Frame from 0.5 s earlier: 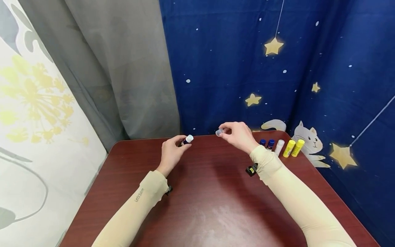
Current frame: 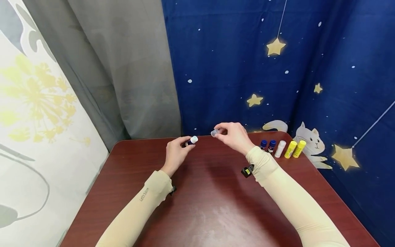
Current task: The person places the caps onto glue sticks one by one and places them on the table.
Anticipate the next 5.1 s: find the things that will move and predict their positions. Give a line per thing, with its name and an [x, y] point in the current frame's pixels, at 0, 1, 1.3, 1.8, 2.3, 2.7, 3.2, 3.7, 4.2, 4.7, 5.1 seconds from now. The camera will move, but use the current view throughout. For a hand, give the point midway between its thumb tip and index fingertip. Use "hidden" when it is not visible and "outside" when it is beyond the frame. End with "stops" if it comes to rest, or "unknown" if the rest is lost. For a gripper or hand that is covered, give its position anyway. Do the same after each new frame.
dark blue and white glue stick: [191, 141] [194, 144] [196, 144] [197, 144] [197, 145] [197, 146] [197, 147] [203, 140] [221, 138] [234, 142] [244, 146]
translucent glue stick cap: [215, 133] [207, 138] [206, 138] [205, 140] [203, 142] [204, 143] [203, 144] [210, 133] [226, 131] [237, 135] [246, 138]
left hand: [190, 142] [195, 144] [196, 144] [197, 144] [198, 144] [199, 145] [198, 147] [186, 142] [185, 144] [186, 146] [187, 148]
right hand: [211, 133] [202, 138] [202, 139] [201, 140] [199, 142] [199, 143] [200, 143] [207, 133] [222, 131] [233, 135] [242, 137]

